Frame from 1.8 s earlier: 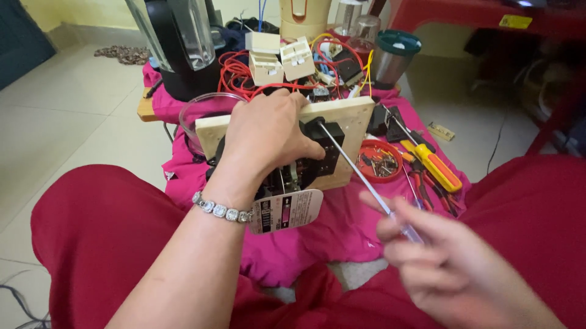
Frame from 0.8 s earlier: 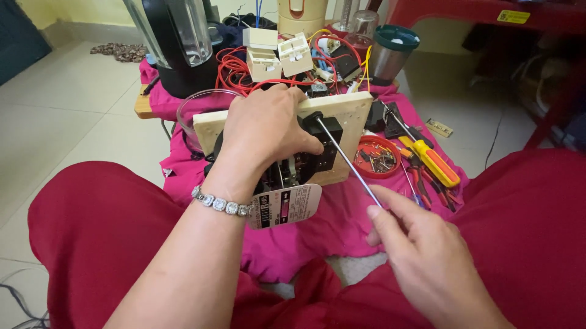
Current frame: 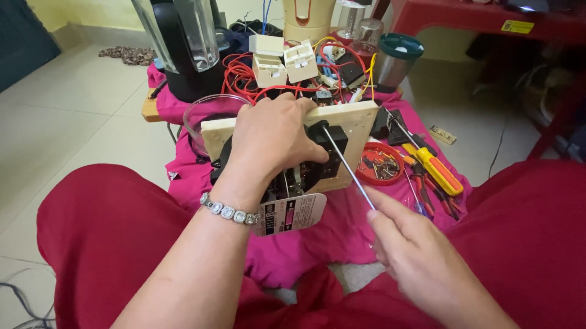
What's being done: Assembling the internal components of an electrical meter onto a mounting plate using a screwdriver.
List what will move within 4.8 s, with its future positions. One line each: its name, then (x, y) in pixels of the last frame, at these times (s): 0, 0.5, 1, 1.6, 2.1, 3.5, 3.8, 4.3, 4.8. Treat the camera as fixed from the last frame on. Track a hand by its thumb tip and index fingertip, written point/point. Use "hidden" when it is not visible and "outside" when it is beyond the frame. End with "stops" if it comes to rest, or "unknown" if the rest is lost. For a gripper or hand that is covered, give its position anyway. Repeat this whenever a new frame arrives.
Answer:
black electric meter on cream mounting plate: (295, 171) (297, 172) (298, 174) (283, 162) (291, 152) stops
long screwdriver with red handle: (371, 205) (376, 208) (366, 205) (388, 183) (379, 241) (358, 223) (353, 221) (357, 225) (357, 225)
left hand: (322, 158)/(309, 107) (321, 160)/(308, 109) (324, 162)/(312, 110) (311, 149)/(294, 105) (310, 111)/(279, 104) (300, 104)/(268, 100) (302, 103)/(270, 102) (305, 103)/(271, 101) (304, 104)/(276, 103)
right hand: (374, 216)/(355, 194) (386, 205)/(352, 189) (375, 198)/(377, 224) (367, 182)/(365, 181) (377, 261)/(379, 223) (361, 236)/(352, 214) (359, 223)/(345, 209) (361, 241)/(354, 213) (361, 242)/(354, 215)

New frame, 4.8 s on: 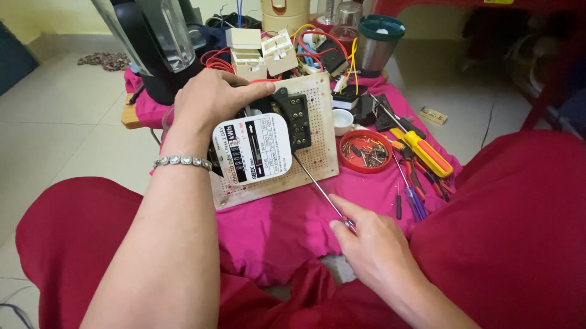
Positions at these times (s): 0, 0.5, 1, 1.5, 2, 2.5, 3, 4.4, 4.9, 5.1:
black electric meter on cream mounting plate: (266, 140) (266, 141) (267, 139) (267, 140) (267, 135) (263, 129) (262, 132) stops
long screwdriver with red handle: (337, 209) (336, 210) (335, 210) (334, 210) (333, 204) (331, 205) (333, 204) (340, 194) (345, 202) (343, 204)
right hand: (340, 226)/(334, 200) (341, 231)/(335, 204) (341, 232)/(336, 206) (335, 226)/(332, 203) (335, 213)/(334, 212) (340, 206)/(320, 204) (355, 206)/(324, 201) (340, 195)/(332, 197) (353, 190)/(325, 192) (340, 206)/(333, 199)

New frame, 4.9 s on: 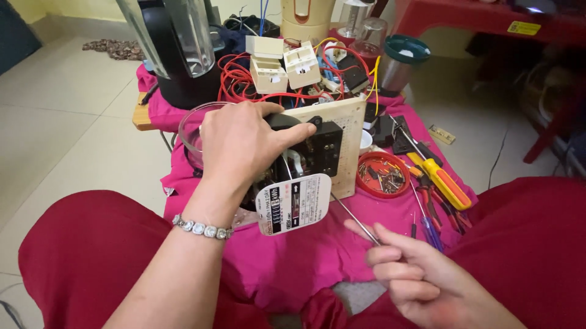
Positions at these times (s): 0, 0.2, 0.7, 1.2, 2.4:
long screwdriver with red handle: (374, 239) (369, 238) (363, 242) (359, 243) hidden
right hand: (383, 228)/(352, 224) (368, 242)/(357, 230) (366, 232)/(343, 239) (358, 235)/(363, 260) (375, 137)/(376, 128)

